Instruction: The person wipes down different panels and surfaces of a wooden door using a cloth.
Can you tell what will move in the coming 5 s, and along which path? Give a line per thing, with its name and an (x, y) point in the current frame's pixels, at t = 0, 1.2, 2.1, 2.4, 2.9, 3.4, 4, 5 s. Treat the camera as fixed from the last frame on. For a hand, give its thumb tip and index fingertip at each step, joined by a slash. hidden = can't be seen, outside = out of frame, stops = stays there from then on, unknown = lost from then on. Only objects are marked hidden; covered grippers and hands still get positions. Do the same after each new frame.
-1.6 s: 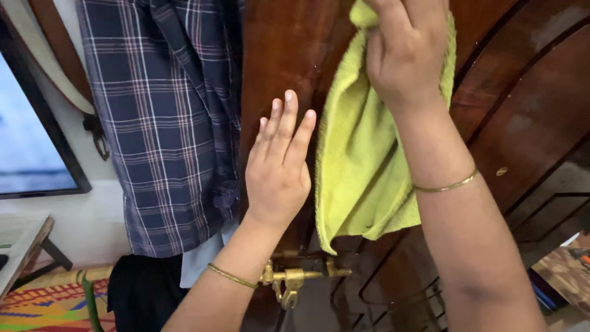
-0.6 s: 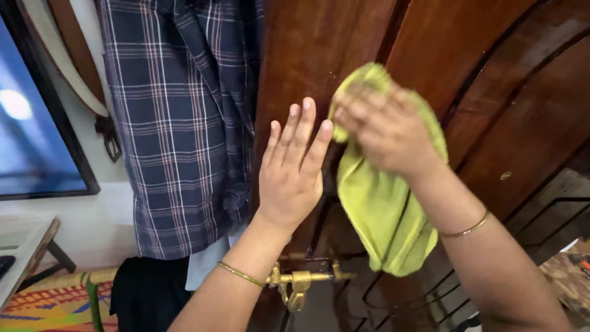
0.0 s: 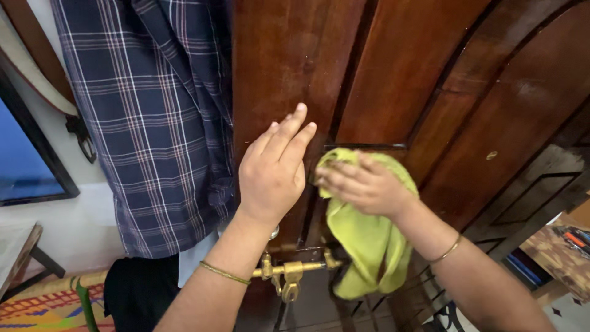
yellow-green cleaning cloth: (367, 223) (350, 211) (338, 230) (372, 234) (382, 237) (376, 244) (355, 231) (360, 236)
left hand: (295, 146)/(310, 124) (291, 149)/(305, 131) (273, 184)/(265, 161) (291, 196)/(273, 177) (303, 196)/(294, 188) (298, 200)/(288, 191) (295, 209)/(290, 195) (291, 218)/(278, 208)
right hand: (337, 179)/(321, 171) (333, 176)/(328, 152) (305, 218)/(298, 200) (377, 207)/(374, 193) (369, 212)/(359, 199) (368, 217)/(360, 201) (313, 218)/(300, 204) (327, 203)/(307, 196)

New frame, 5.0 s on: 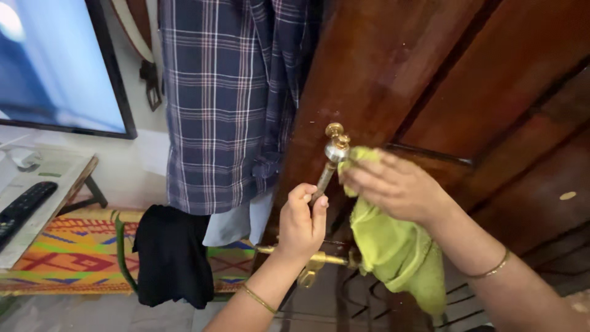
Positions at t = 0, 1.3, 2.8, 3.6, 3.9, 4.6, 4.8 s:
yellow-green cleaning cloth: (393, 231) (384, 156) (376, 184) (392, 234) (380, 217) (354, 255) (377, 247)
left hand: (324, 198)/(313, 186) (325, 200)/(316, 177) (324, 195)/(322, 194) (325, 190)/(324, 187) (328, 191)/(327, 181) (334, 196)/(326, 179) (336, 196)/(327, 179)
right hand: (364, 191)/(345, 180) (371, 86)/(350, 71) (412, 109)/(404, 87) (386, 181)/(383, 172) (366, 180)/(359, 162) (336, 238)/(331, 235) (379, 208)/(379, 199)

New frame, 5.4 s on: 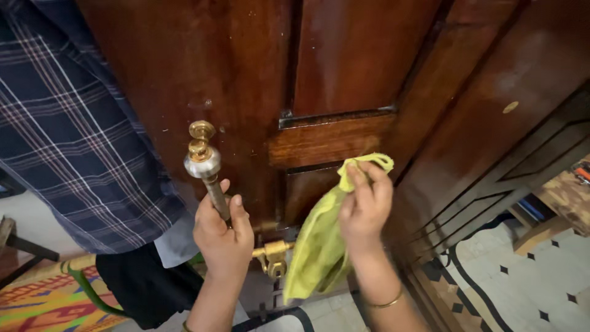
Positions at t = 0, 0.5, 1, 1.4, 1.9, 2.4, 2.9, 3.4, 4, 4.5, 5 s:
yellow-green cleaning cloth: (326, 231) (318, 232) (358, 193) (329, 195) (331, 193) (320, 193) (320, 118) (338, 190) (315, 191) (279, 137) (274, 114)
right hand: (351, 189)/(345, 168) (332, 188)/(324, 169) (341, 139)/(382, 113) (288, 160)/(285, 130) (332, 146)/(330, 130) (286, 134)/(282, 122) outside (275, 140)/(268, 133) (247, 153)/(217, 141) (234, 11)/outside outside

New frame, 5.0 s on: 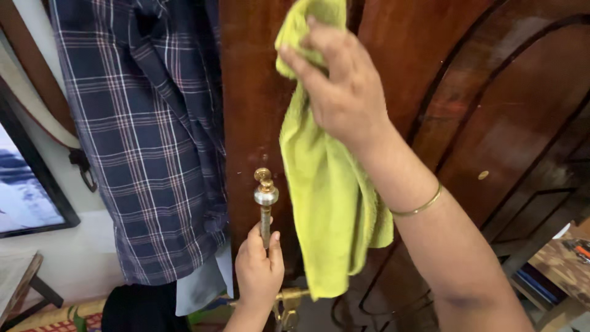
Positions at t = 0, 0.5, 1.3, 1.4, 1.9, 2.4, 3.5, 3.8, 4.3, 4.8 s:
yellow-green cleaning cloth: (328, 161) (296, 154) (352, 225) (357, 199) (318, 226) (316, 235) (280, 276) (304, 263) (327, 248) (338, 254)
left hand: (276, 234)/(267, 220) (272, 234)/(262, 218) (274, 236)/(263, 221) (273, 236)/(262, 220) (276, 237)/(265, 222) (277, 240)/(266, 225) (249, 263)/(237, 259) (266, 255)/(264, 247) (314, 189)/(316, 180) (319, 194)/(320, 177)
right hand: (304, 66)/(281, 50) (248, 52)/(233, 47) (314, 186)/(305, 185) (333, 139)/(324, 136) (289, 178)/(277, 165) (294, 198)/(284, 189) (252, 242)/(230, 232) (294, 226)/(286, 216) (329, 201)/(323, 185) (349, 204)/(345, 189)

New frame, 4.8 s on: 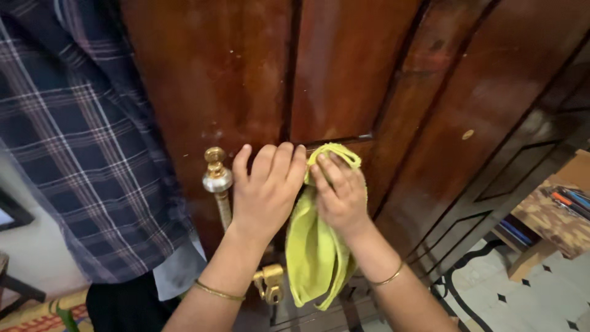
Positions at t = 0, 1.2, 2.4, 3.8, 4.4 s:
yellow-green cleaning cloth: (323, 229) (336, 134) (327, 235) (275, 259) (281, 290)
left hand: (298, 166)/(298, 147) (292, 175)/(293, 159) (296, 184)/(301, 159) (235, 235)/(219, 205) (226, 246)/(221, 208)
right hand: (334, 173)/(328, 158) (387, 2)/outside (352, 189)/(360, 167) (245, 233)/(236, 218) (256, 279)/(248, 269)

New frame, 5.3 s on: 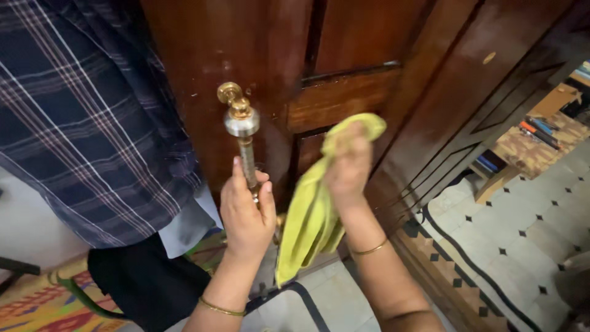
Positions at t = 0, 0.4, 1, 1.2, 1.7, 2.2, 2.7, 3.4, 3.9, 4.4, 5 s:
yellow-green cleaning cloth: (321, 198) (339, 197) (342, 211) (342, 213) (379, 173) (371, 205) (348, 172) (361, 163) (360, 181) (376, 168) (356, 148)
left hand: (266, 184)/(239, 158) (286, 186)/(244, 188) (309, 207)/(291, 179) (316, 209)/(294, 181) (305, 210)/(293, 182) (312, 214)/(293, 185) (319, 212)/(304, 185) (310, 206)/(304, 185) (308, 204)/(310, 176) (317, 215)/(309, 180) (322, 209)/(313, 182)
right hand: (330, 151)/(336, 141) (321, 181)/(307, 171) (327, 208)/(313, 198) (347, 190)/(345, 186) (370, 147)/(373, 129) (371, 185)/(359, 174) (331, 162)/(320, 146) (326, 159)/(319, 143) (358, 149)/(358, 134) (385, 129)/(396, 108) (333, 112)/(319, 93)

